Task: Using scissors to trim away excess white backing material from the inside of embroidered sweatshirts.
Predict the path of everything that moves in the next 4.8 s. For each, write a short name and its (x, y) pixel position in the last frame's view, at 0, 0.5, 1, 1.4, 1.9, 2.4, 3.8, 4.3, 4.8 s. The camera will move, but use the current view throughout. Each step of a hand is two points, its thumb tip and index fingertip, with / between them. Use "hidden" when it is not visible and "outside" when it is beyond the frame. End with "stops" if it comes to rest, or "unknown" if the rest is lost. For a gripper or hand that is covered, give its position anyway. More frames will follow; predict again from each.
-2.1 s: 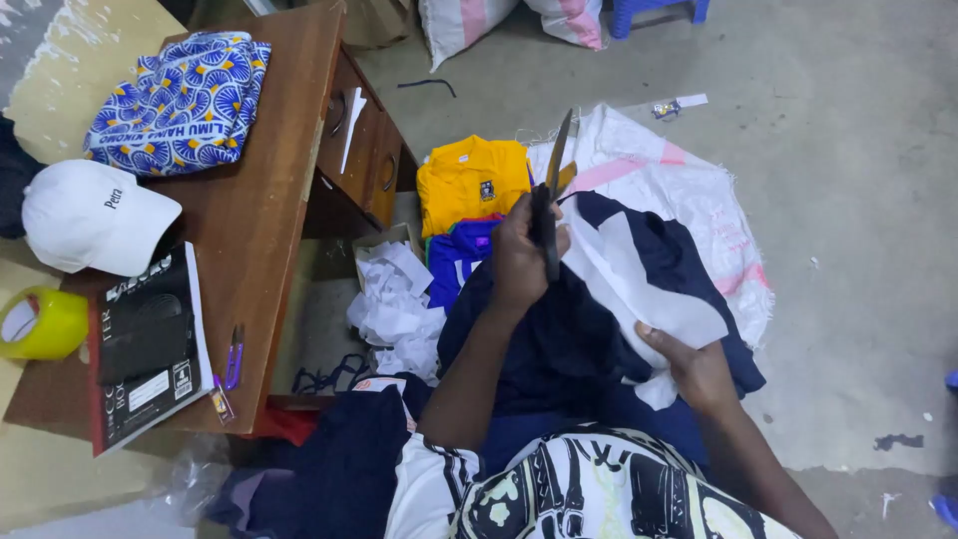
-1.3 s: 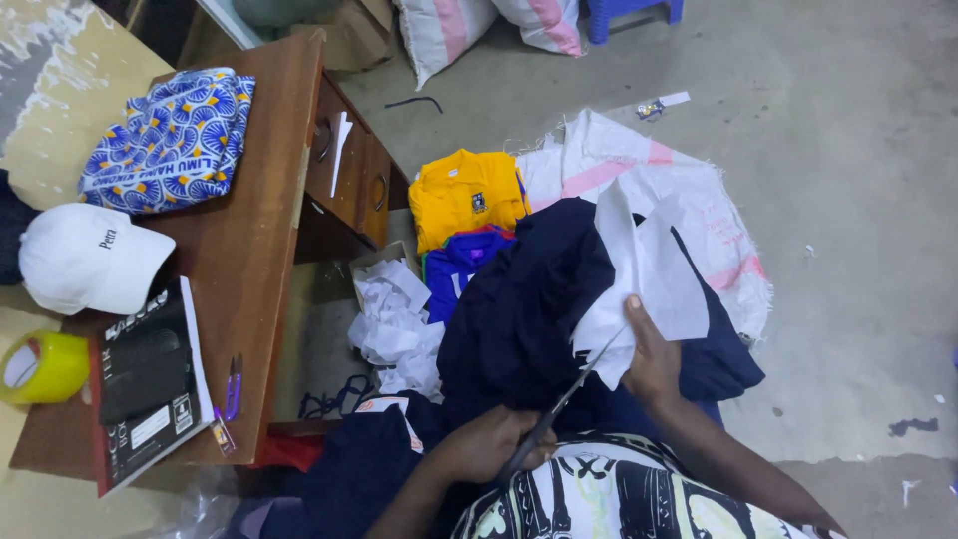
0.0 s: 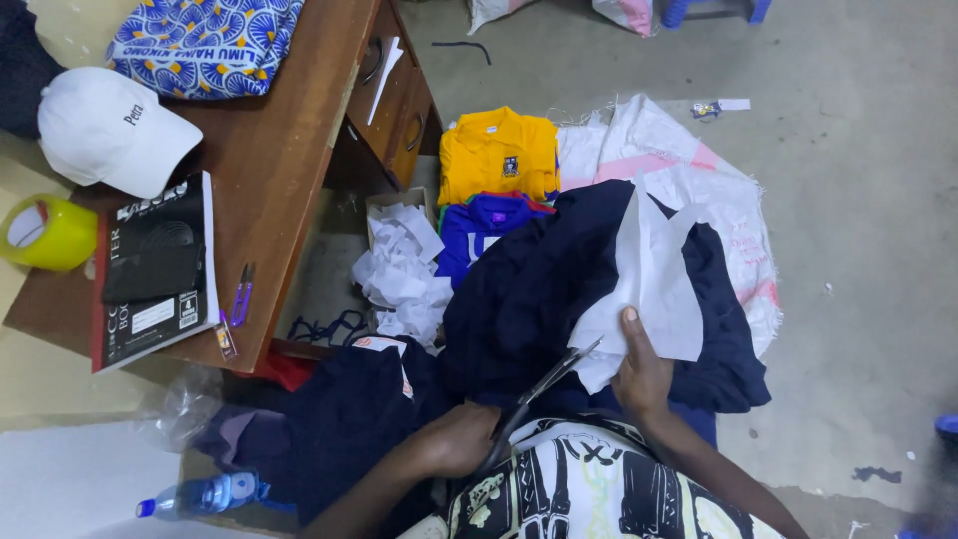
large black-handled scissors: (527, 398) (544, 371) (549, 368) (547, 365) (540, 383) (512, 349) (536, 373) (509, 322) (557, 313)
navy embroidered sweatshirt: (561, 296) (551, 297) (551, 301) (551, 302) (548, 303) (564, 282) (561, 294) (591, 289) (599, 300)
white backing sheet: (647, 289) (635, 299) (633, 305) (621, 307) (610, 306) (618, 313) (603, 335) (572, 312) (603, 335)
white backing offcut: hidden hidden hidden hidden hidden hidden (600, 408) (602, 398) (642, 389)
left hand: (494, 445)/(490, 456) (524, 428)/(510, 422) (535, 426)/(525, 421) (538, 420)/(526, 420) (538, 436)/(528, 442) (463, 375)/(458, 371) (513, 428)/(506, 425) (517, 368)/(522, 367) (588, 368)/(588, 356)
right hand: (622, 338)/(627, 312) (607, 372)/(602, 334) (610, 380)/(599, 344) (603, 380)/(590, 358) (597, 370)/(591, 353) (678, 333)/(632, 319) (582, 380)/(606, 413) (586, 383)/(598, 389) (631, 347)/(618, 338)

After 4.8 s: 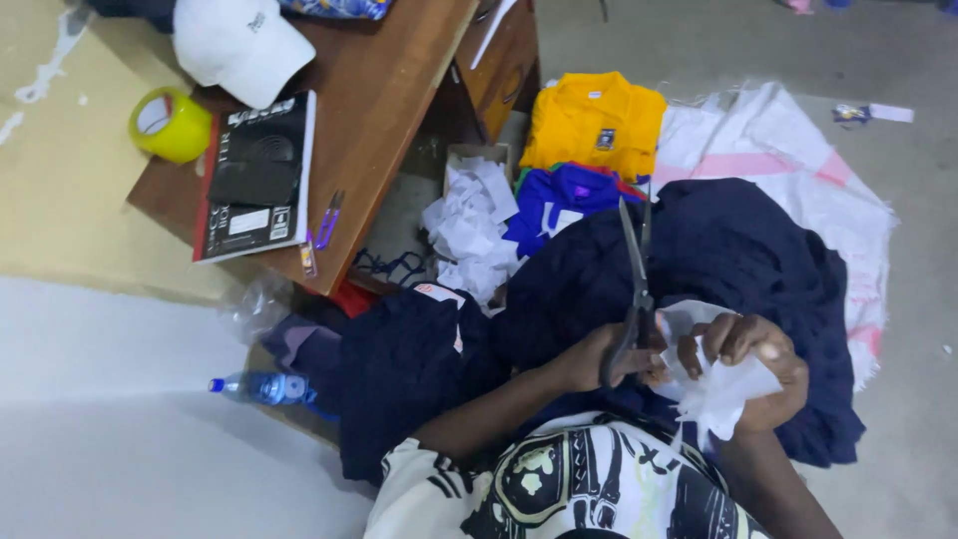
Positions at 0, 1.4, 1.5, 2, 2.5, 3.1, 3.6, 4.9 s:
large black-handled scissors: (639, 296) (491, 284) (486, 281) (493, 274) (464, 251) (591, 175) (646, 285) (651, 361)
navy embroidered sweatshirt: (689, 292) (626, 269) (626, 269) (626, 269) (658, 268) (769, 294) (738, 334) (726, 302)
white backing sheet: (686, 329) hidden hidden hidden (614, 305) (683, 283) (731, 285) (782, 262)
left hand: (662, 360)/(664, 347) (487, 269)/(480, 275) (488, 274)/(482, 281) (495, 270)/(491, 277) (487, 265)/(482, 269) (671, 238)/(654, 229) (705, 358)/(694, 345) (624, 402)/(615, 395)
right hand: (718, 348)/(707, 335) (601, 341)/(596, 332) (600, 344)/(593, 337) (568, 325)/(564, 324) (575, 369)/(583, 379) (687, 341)/(700, 339) (809, 237)/(830, 224) (782, 304)/(760, 306)

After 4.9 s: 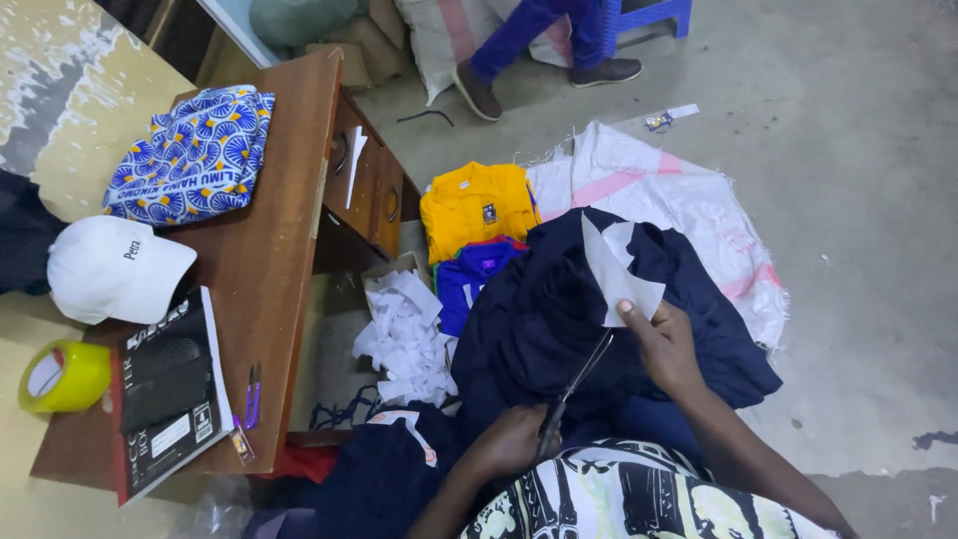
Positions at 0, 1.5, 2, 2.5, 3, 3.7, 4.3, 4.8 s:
large black-handled scissors: (566, 394) (544, 394) (544, 379) (548, 383) (548, 390) (546, 399) (540, 378) (543, 380)
navy embroidered sweatshirt: (591, 322) (569, 315) (565, 306) stops
white backing sheet: (618, 274) (645, 312) (641, 327) (639, 341) (629, 341) (629, 349) (609, 356) (588, 361)
left hand: (557, 442)/(549, 438) (515, 434)/(512, 430) (509, 427)/(510, 428) (513, 430)/(511, 437) (527, 442)/(519, 443) (530, 454)/(520, 451) (510, 431)/(504, 411) (507, 437)/(511, 432)
right hand: (626, 308)/(616, 315) (626, 341)/(625, 321) (614, 355)/(614, 356) (613, 372)/(609, 375) (611, 384)/(609, 360) (612, 395)/(602, 384) (614, 391)/(593, 366) (596, 366)/(622, 362)

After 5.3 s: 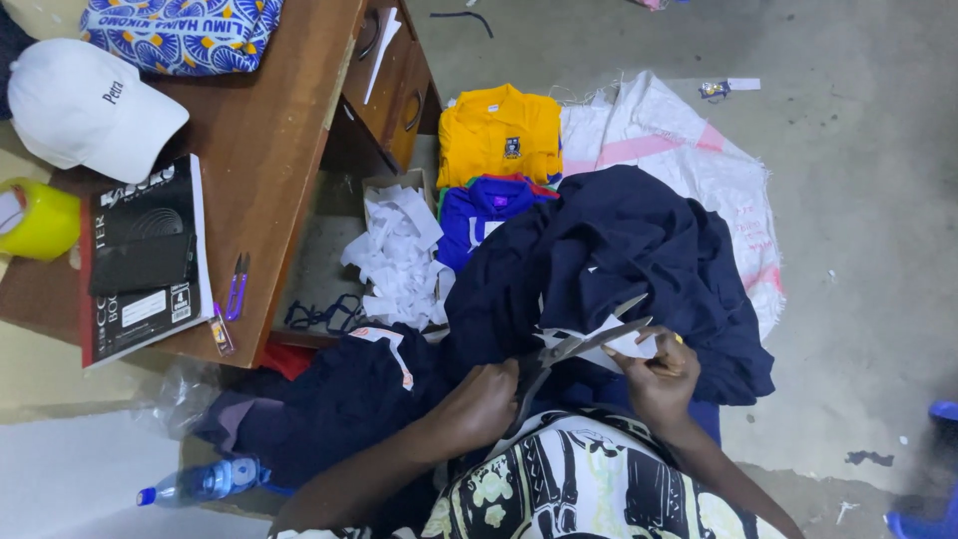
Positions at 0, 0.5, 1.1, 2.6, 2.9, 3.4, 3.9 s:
large black-handled scissors: (561, 352) (562, 359) (548, 290) (398, 220) (433, 225) (288, 319) (281, 409)
navy embroidered sweatshirt: (602, 274) (599, 278) (623, 272) (626, 277) (642, 275) (521, 305) (443, 409)
navy embroidered sweatshirt: hidden hidden hidden hidden hidden (734, 282) (621, 296)
white backing sheet: (617, 338) (604, 357) (596, 347) hidden hidden hidden hidden
left hand: (508, 403)/(510, 398) (515, 407)/(517, 402) (583, 353)/(574, 331) (417, 243)/(395, 244) (473, 268)/(469, 261) (415, 410)/(412, 395) (326, 404)/(320, 386)
right hand: (622, 355)/(642, 364) (601, 361)/(623, 368) (610, 332)/(647, 320) (630, 323)/(659, 265) (656, 286)/(658, 277) (637, 299)/(626, 303) (671, 247)/(689, 238)

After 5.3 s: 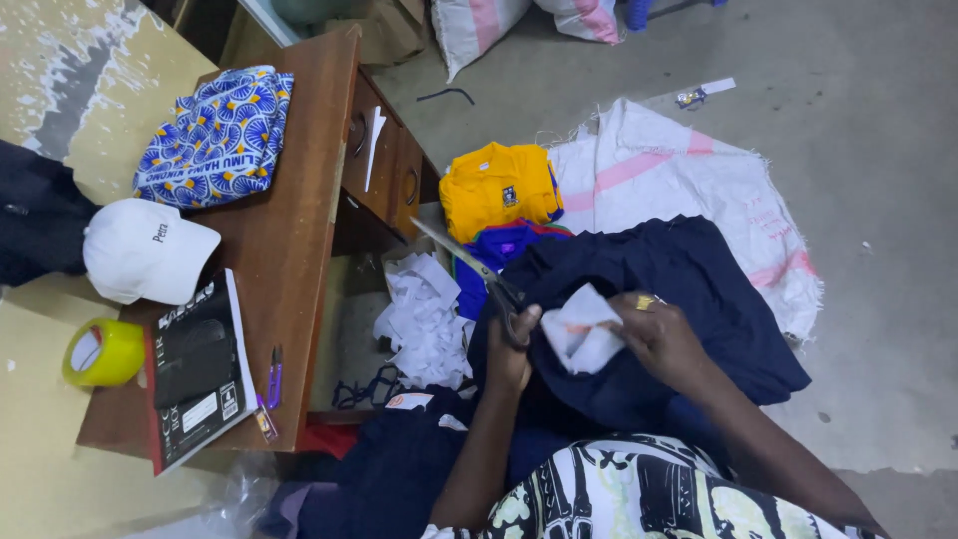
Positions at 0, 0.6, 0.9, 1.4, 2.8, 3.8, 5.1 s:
large black-handled scissors: (488, 279) (583, 319) (518, 296) (587, 271) (615, 269) (563, 241) (575, 374)
navy embroidered sweatshirt: (644, 314) (610, 336) (609, 332) (606, 327) (607, 325) (609, 324) (592, 316)
white backing sheet: (584, 329) (631, 301) (651, 287) (672, 289) (661, 280) (625, 280) (648, 289)
left hand: (537, 311)/(527, 299) (611, 354)/(599, 338) (572, 326)/(554, 314) (604, 307)/(592, 296) (593, 298)/(586, 282) (606, 292)/(597, 291) (553, 429)/(547, 432)
right hand: (614, 328)/(613, 321) (641, 275)/(630, 273) (678, 260)/(683, 245) (620, 348)/(621, 344) (598, 325)/(610, 306) (613, 324)/(621, 324) (630, 345)/(623, 327)

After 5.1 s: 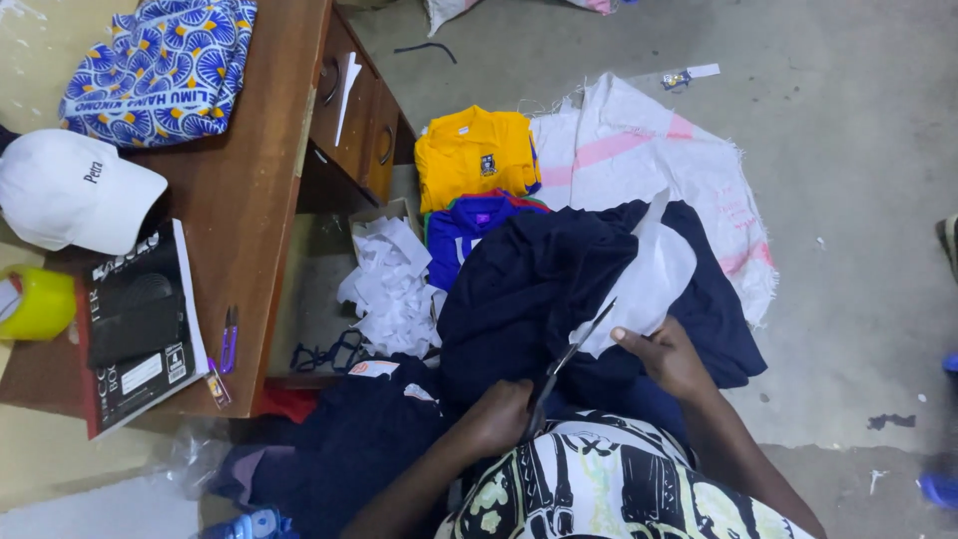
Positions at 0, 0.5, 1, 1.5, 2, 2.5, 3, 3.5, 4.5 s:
large black-handled scissors: (560, 364) (565, 365) (566, 356) (568, 344) (529, 336) (530, 337) (555, 374) (552, 365) (543, 359)
white backing sheet: (644, 284) (632, 296) (629, 300) (619, 304) (612, 316) (618, 313) (650, 315) (624, 317) (620, 324)
left hand: (533, 418)/(527, 420) (545, 416)/(539, 411) (552, 408)/(539, 406) (559, 397)/(549, 389) (487, 373)/(478, 367) (473, 361)/(469, 347) (503, 420)/(502, 407) (512, 420)/(507, 409) (495, 405)/(495, 395)
right hand: (620, 340)/(613, 320) (612, 354)/(605, 336) (603, 360)/(602, 353) (591, 368)/(594, 367) (651, 320)/(640, 306) (719, 305)/(638, 286) (636, 319)/(645, 293) (608, 338)/(610, 325) (646, 318)/(620, 307)

